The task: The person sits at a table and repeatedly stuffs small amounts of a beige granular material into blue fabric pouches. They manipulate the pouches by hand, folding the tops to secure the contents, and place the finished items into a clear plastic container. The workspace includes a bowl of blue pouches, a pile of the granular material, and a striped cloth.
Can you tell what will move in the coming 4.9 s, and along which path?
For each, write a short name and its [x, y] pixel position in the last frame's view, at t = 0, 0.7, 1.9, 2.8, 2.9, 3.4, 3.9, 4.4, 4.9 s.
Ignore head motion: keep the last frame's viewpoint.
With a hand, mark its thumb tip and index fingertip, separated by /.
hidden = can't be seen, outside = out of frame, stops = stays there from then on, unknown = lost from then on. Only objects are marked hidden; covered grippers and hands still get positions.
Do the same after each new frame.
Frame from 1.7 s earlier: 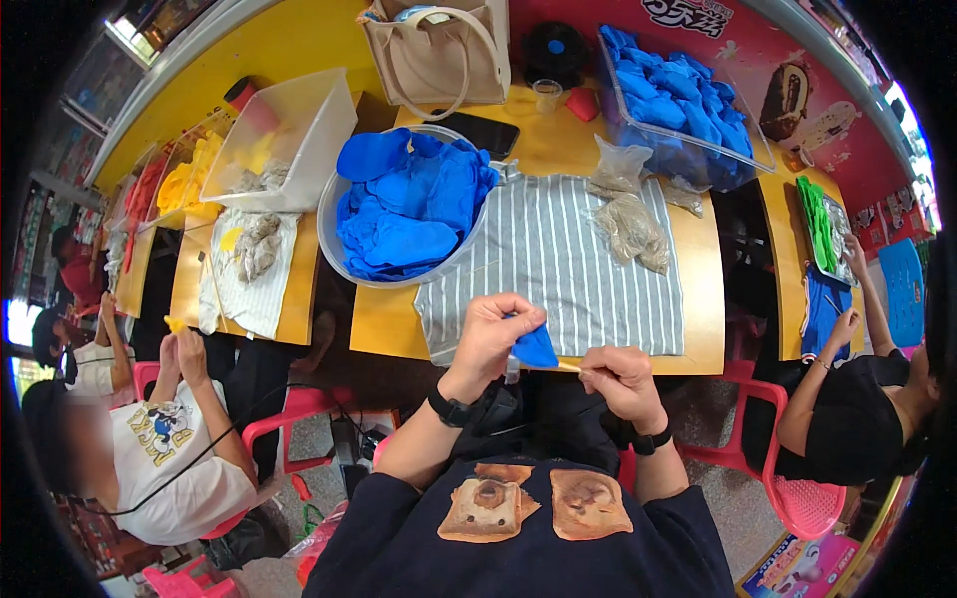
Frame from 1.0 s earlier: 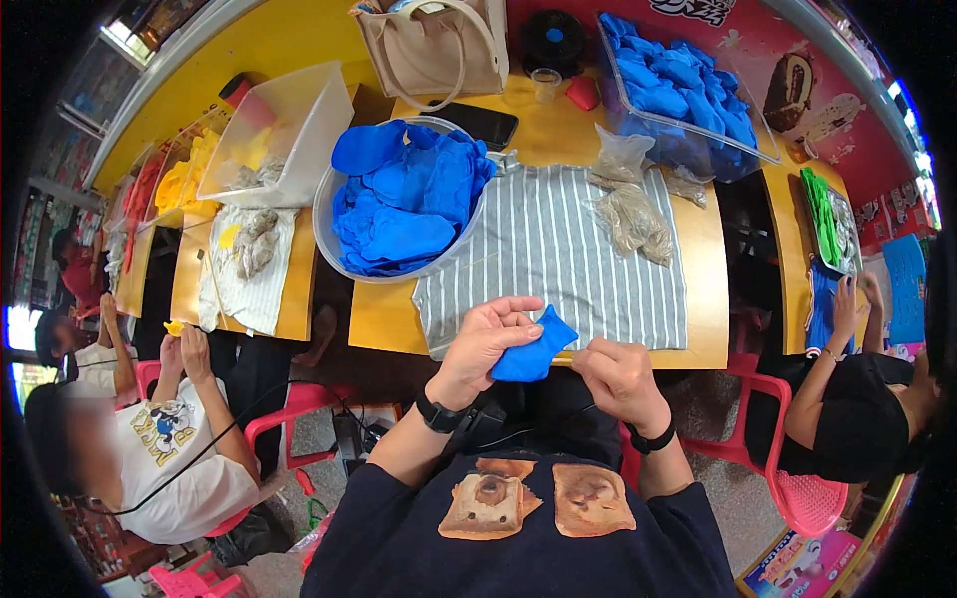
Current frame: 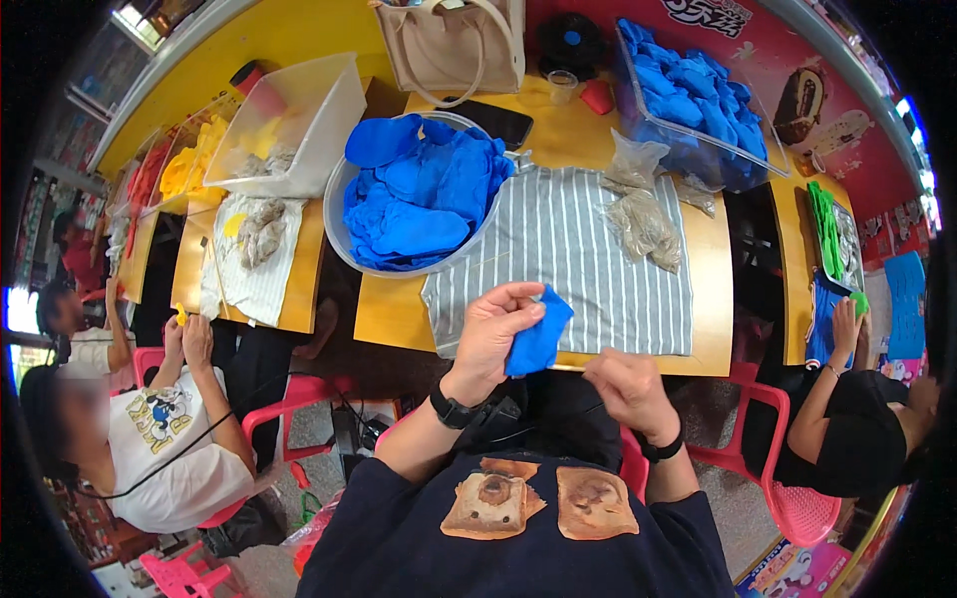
blue fabric pouch: [538, 333] [541, 323] [546, 305] [532, 299] stops
thin wooden stick: [573, 368] [639, 290] stops
small plastic bag of beige granules: [639, 223] [639, 223] [639, 223] [597, 284] [587, 313] [570, 355] [572, 367] [571, 384] [556, 378]
left hand: [541, 311]/[544, 288] [529, 315]/[534, 291] [532, 319]/[536, 315] [563, 307]/[572, 283] [561, 316]/[575, 296] [563, 349]/[574, 329] [554, 361]/[564, 346] [531, 375]/[547, 366] [541, 369]/[550, 356]
right hand: [598, 374]/[598, 373] [558, 339]/[555, 326] [567, 327]/[568, 316] [651, 263]/[639, 262] [647, 294]/[631, 291] [590, 345]/[577, 338] [595, 364]/[585, 345] [604, 383]/[594, 382] [552, 402]/[561, 340]

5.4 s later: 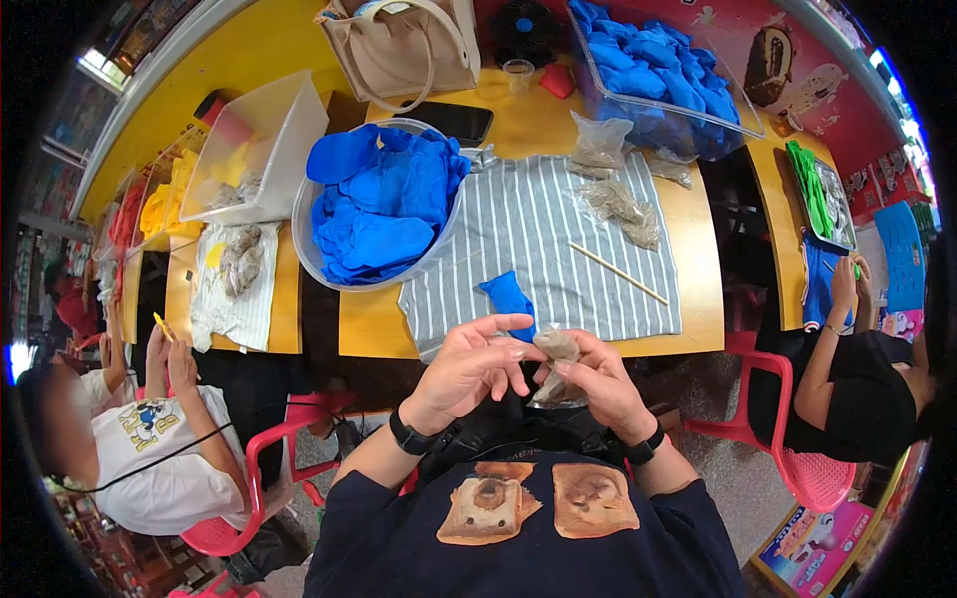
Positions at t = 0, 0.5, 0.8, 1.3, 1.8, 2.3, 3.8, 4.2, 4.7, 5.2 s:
blue fabric pouch: [510, 299] [507, 295] [527, 312] [528, 320] [513, 298] [532, 289] [529, 279] [531, 279] [538, 299] [537, 314]
small plastic bag of beige granules: [558, 368] [560, 358] [542, 356] [541, 359] [525, 334] [535, 335] [538, 325] [541, 316] [560, 335] [556, 335]
left hand: [519, 350]/[533, 329] [517, 310]/[506, 313] [523, 330]/[520, 334] [533, 349]/[529, 350] [526, 317]/[523, 317] [523, 298]/[515, 303] [523, 285]/[523, 290] [529, 296]/[532, 291] [523, 298]/[525, 289] [537, 324]/[533, 335]
right hand: [561, 363]/[544, 343] [564, 331]/[554, 326] [545, 339]/[545, 332] [550, 341]/[550, 334] [540, 335]/[534, 312] [547, 311]/[543, 310] [531, 328]/[543, 305] [546, 319]/[548, 297] [551, 306]/[551, 302] [552, 305]/[552, 310]

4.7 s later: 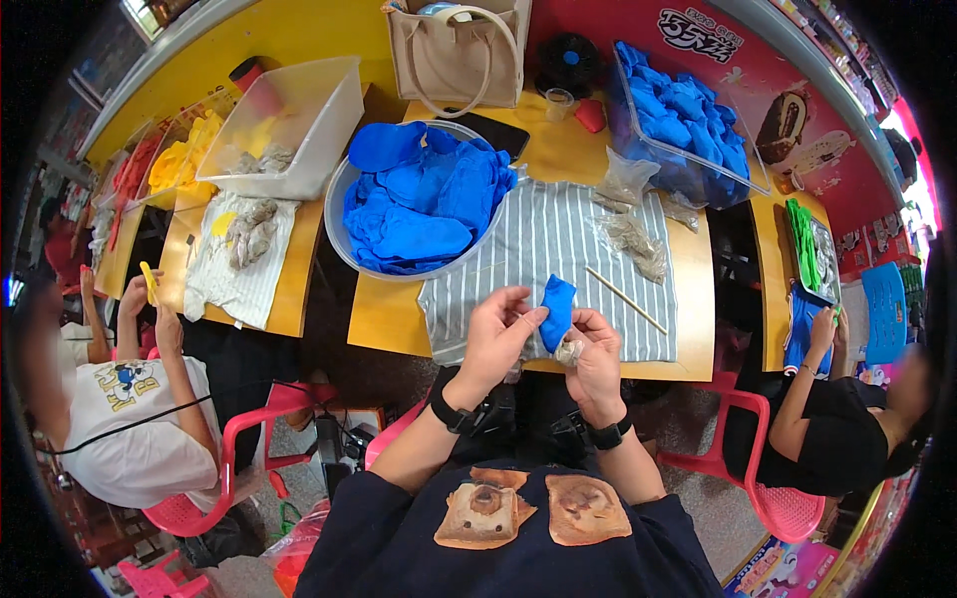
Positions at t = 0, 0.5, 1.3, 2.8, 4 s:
blue fabric pouch: [556, 314] [553, 327] [553, 322] [524, 335] [530, 323]
left hand: [541, 311]/[543, 303] [551, 337]/[545, 347] [555, 339]/[558, 323] [525, 307]/[542, 315] [527, 307]/[539, 323]
right hand: [566, 323]/[566, 318] [565, 322]/[566, 326] [576, 331]/[569, 326] [537, 357]/[529, 341] [555, 347]/[545, 335]

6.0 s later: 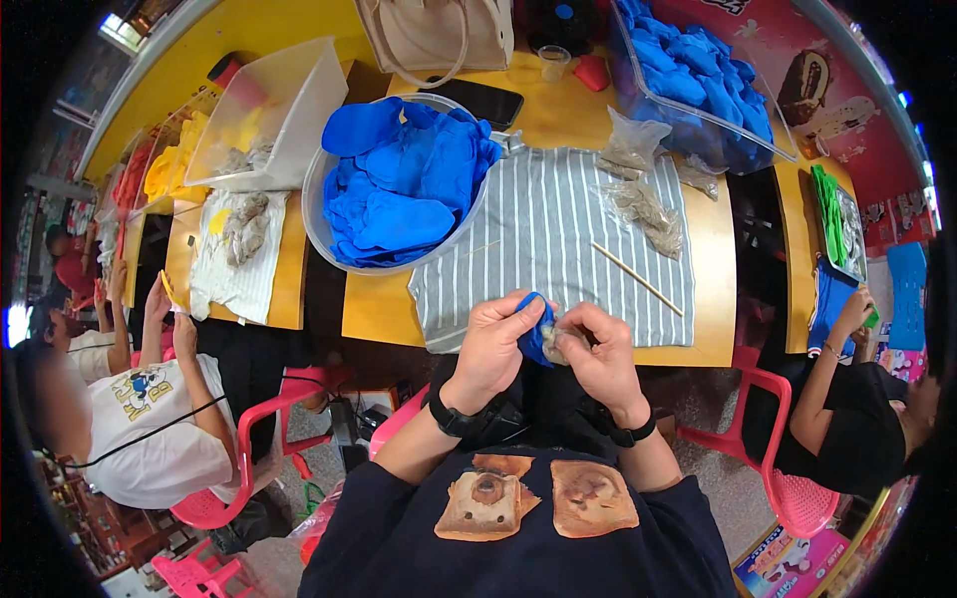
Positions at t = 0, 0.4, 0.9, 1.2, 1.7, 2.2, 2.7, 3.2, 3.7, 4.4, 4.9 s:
blue fabric pouch: [534, 329] [536, 316] [546, 317] [535, 304] [536, 296] [539, 301] [547, 294] [550, 302] [548, 310] [545, 302] [544, 313]
small plastic bag of beige granules: [553, 342] [545, 345] [562, 326] [559, 321] [553, 325] [556, 321] [558, 317] [530, 305] stops
left hand: [535, 304]/[550, 305] [544, 307]/[555, 311] [543, 308]/[557, 304] [540, 315]/[538, 294] [535, 311]/[532, 308] [542, 319]/[542, 320] [563, 340]/[552, 313] [532, 304]/[535, 293] [538, 314]/[540, 298] [532, 311]/[533, 295] [536, 319]/[539, 298]
right hand: [563, 337]/[562, 332] [558, 334]/[553, 332] [564, 314]/[570, 310] [562, 313]/[565, 311] [563, 315]/[565, 311] [557, 316]/[558, 313] [575, 301]/[573, 286] [557, 310]/[563, 292] [556, 309]/[564, 293] [549, 316]/[559, 309] [554, 309]/[562, 302]

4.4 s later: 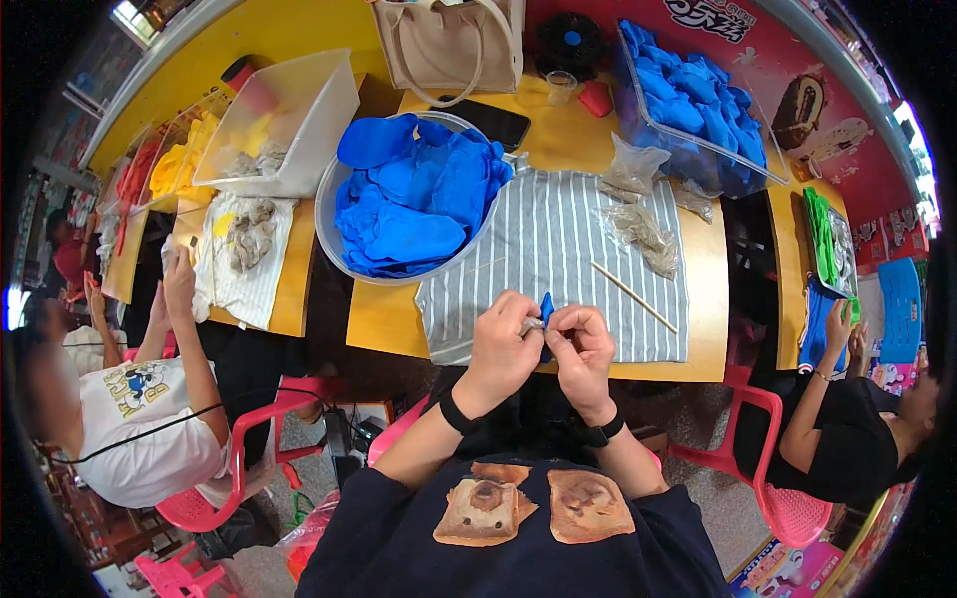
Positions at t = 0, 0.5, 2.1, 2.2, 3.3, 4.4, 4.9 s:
blue fabric pouch: [546, 318] [545, 329] [556, 320] [556, 320] [560, 336] [562, 378] [568, 365]
left hand: [533, 326]/[534, 312] [537, 335]/[540, 315] [546, 323]/[542, 320] [547, 323]/[543, 319] [564, 326]/[578, 305] [562, 372]/[573, 355] [557, 371]/[566, 357]
right hand: [549, 332]/[559, 325] [555, 325]/[562, 319] [563, 325]/[574, 320] [564, 324]/[575, 319] [576, 339]/[588, 335] [576, 365]/[587, 366] [578, 370]/[585, 362]

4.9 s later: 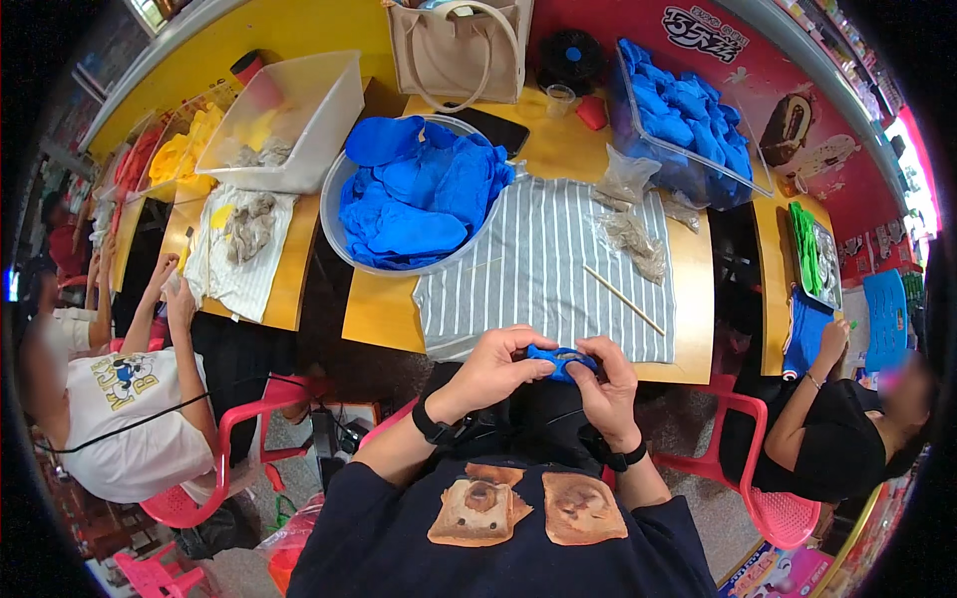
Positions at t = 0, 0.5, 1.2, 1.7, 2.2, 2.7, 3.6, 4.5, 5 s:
blue fabric pouch: [561, 362] [543, 382] [556, 454] [548, 375] [546, 375] [550, 367] [547, 371] [547, 364] [553, 363]
left hand: [550, 367]/[559, 354] [521, 350]/[531, 343] [497, 329]/[504, 327] [544, 385]/[549, 357] [548, 387]/[553, 358] [540, 368]/[545, 345] [552, 370]/[558, 340] [554, 364]/[555, 353] [560, 373]/[564, 360]
right hand: [570, 367]/[578, 359] [556, 425]/[577, 406] [571, 411]/[573, 405] [560, 389]/[568, 380] [553, 395]/[566, 380] [556, 387]/[567, 376] [569, 358]/[576, 347] [576, 357]/[571, 353] [562, 357]/[576, 335]

